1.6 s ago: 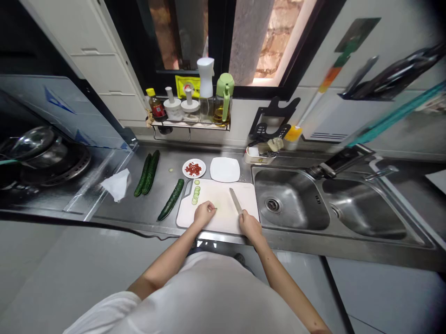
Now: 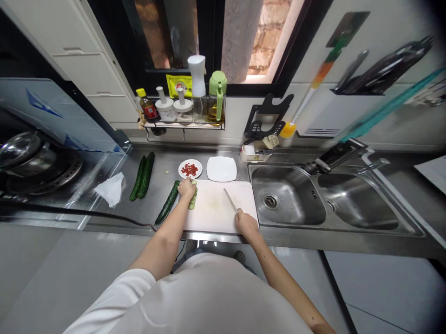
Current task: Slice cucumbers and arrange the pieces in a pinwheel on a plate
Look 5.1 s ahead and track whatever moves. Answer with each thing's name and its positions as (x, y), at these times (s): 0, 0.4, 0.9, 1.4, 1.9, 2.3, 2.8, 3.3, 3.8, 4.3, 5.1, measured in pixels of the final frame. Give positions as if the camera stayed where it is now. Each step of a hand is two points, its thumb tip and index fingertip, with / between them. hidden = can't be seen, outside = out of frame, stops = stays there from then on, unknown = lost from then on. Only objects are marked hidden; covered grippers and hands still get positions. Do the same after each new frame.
cleaver with black handle: (232, 202) (232, 203) (232, 202) (231, 202) (228, 215) (228, 214) (227, 213) stops
thin cucumber slice: (194, 183) (202, 185) (216, 200) stops
left hand: (194, 184)/(192, 181) (200, 186)/(199, 184) (214, 200)/(214, 198) (211, 199)/(211, 198) stops
right hand: (238, 215)/(238, 215) (238, 215)/(238, 215) (238, 215)/(238, 214) (239, 214)/(239, 214) (236, 224)/(237, 225) (236, 224)/(236, 225) (237, 225)/(236, 225) (235, 223)/(234, 222) (236, 224)/(235, 224) (234, 222)/(233, 221) (237, 221)/(233, 219)

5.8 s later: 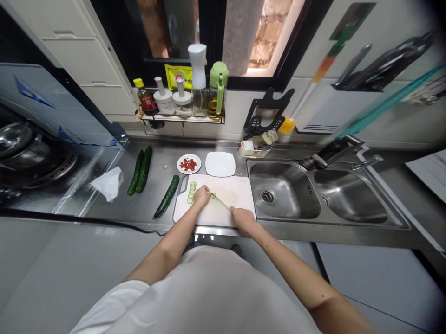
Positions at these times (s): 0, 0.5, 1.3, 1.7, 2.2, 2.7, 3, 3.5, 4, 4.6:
cleaver with black handle: (224, 205) (226, 207) (229, 211) (228, 211) (227, 211) (230, 207) (245, 199) stops
thin cucumber slice: (213, 196) (213, 196) (215, 196) (210, 201) (189, 203) (189, 203) (190, 203) hidden hidden hidden
left hand: (210, 193)/(208, 192) (209, 193)/(208, 192) (212, 196)/(212, 194) (209, 200)/(207, 201) (189, 203)/(186, 203) (186, 204)/(186, 202) (187, 203)/(187, 201) (197, 197)/(198, 196) (206, 181)/(204, 177) (209, 173)/(207, 172)
right hand: (236, 214)/(232, 212) (238, 217)/(235, 216) (236, 222)/(236, 222) (237, 221)/(236, 222) (237, 221)/(236, 222) (236, 217)/(237, 218) (245, 204)/(246, 206) (245, 203)/(249, 203) (245, 202)/(250, 200) (234, 174)/(235, 174)

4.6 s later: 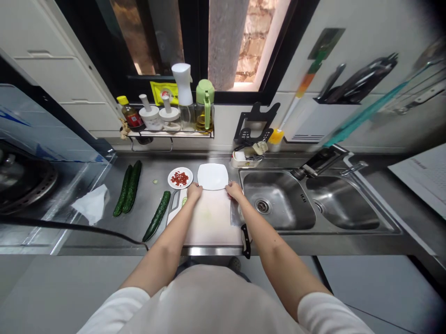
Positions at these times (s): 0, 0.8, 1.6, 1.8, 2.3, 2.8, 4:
white square plate: (213, 176) (214, 180) (211, 210) stops
thin cucumber slice: hidden hidden (180, 223) (180, 223) (180, 223) (180, 224) (192, 217)
left hand: (201, 187)/(199, 185) (200, 191)/(200, 189) (197, 223)/(193, 224) (196, 223)/(192, 224) (196, 226)/(192, 226) (184, 223)/(182, 225) (193, 215)/(189, 214)
right hand: (227, 186)/(228, 186) (226, 190)/(229, 189) (225, 220)/(230, 220) (224, 221)/(228, 221) (224, 224)/(227, 223) (227, 223)/(228, 222) (226, 219)/(225, 222)

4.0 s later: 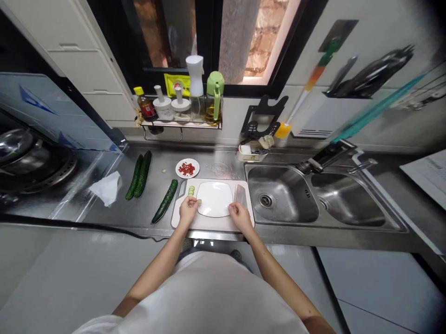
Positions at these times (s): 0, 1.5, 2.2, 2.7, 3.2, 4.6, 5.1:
thin cucumber slice: (199, 202) (213, 202) (213, 204) (212, 199) (213, 196) stops
left hand: (199, 201)/(196, 200) (213, 199)/(211, 194) (215, 201)/(213, 194) (215, 199)/(213, 194) (211, 198)/(212, 192) (210, 194)/(212, 190) (210, 193)/(212, 189)
right hand: (230, 206)/(229, 208) (217, 202)/(215, 203) (216, 203)/(215, 206) (216, 202)/(214, 204) (215, 198)/(215, 200) stops

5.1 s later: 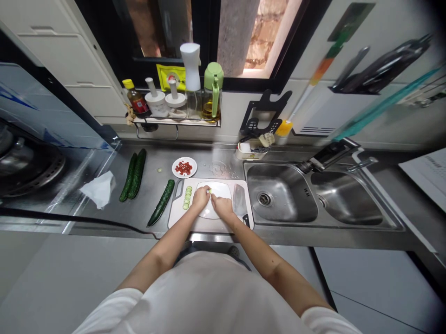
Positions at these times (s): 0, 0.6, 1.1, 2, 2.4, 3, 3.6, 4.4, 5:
left hand: (208, 193)/(210, 189) (208, 188)/(210, 185) (209, 187)/(211, 183) (208, 187)/(210, 184) (204, 191)/(205, 188) (191, 205)/(190, 203) (188, 207)/(182, 206) (185, 208)/(183, 204) (184, 209)/(184, 204)
right hand: (212, 199)/(213, 197) (212, 194)/(214, 192) (213, 192)/(214, 191) (213, 193)/(214, 192) (213, 199)/(214, 195) (213, 212)/(212, 208) stops

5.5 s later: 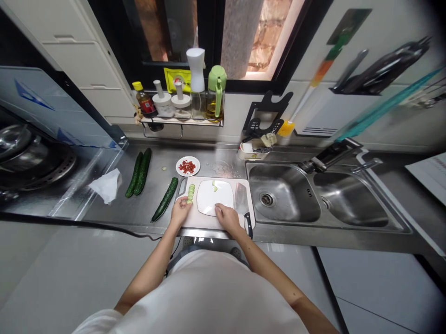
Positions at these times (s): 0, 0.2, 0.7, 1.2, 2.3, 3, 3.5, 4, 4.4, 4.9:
thin cucumber slice: (194, 198) (197, 195) (209, 190) (210, 190) (213, 187) stops
right hand: (217, 208)/(215, 205) (215, 199)/(213, 196) (213, 188)/(211, 187) (214, 187)/(213, 190) (214, 191)/(216, 193) (217, 193)/(218, 193) (217, 187)/(216, 187) (218, 184)/(217, 184) stops

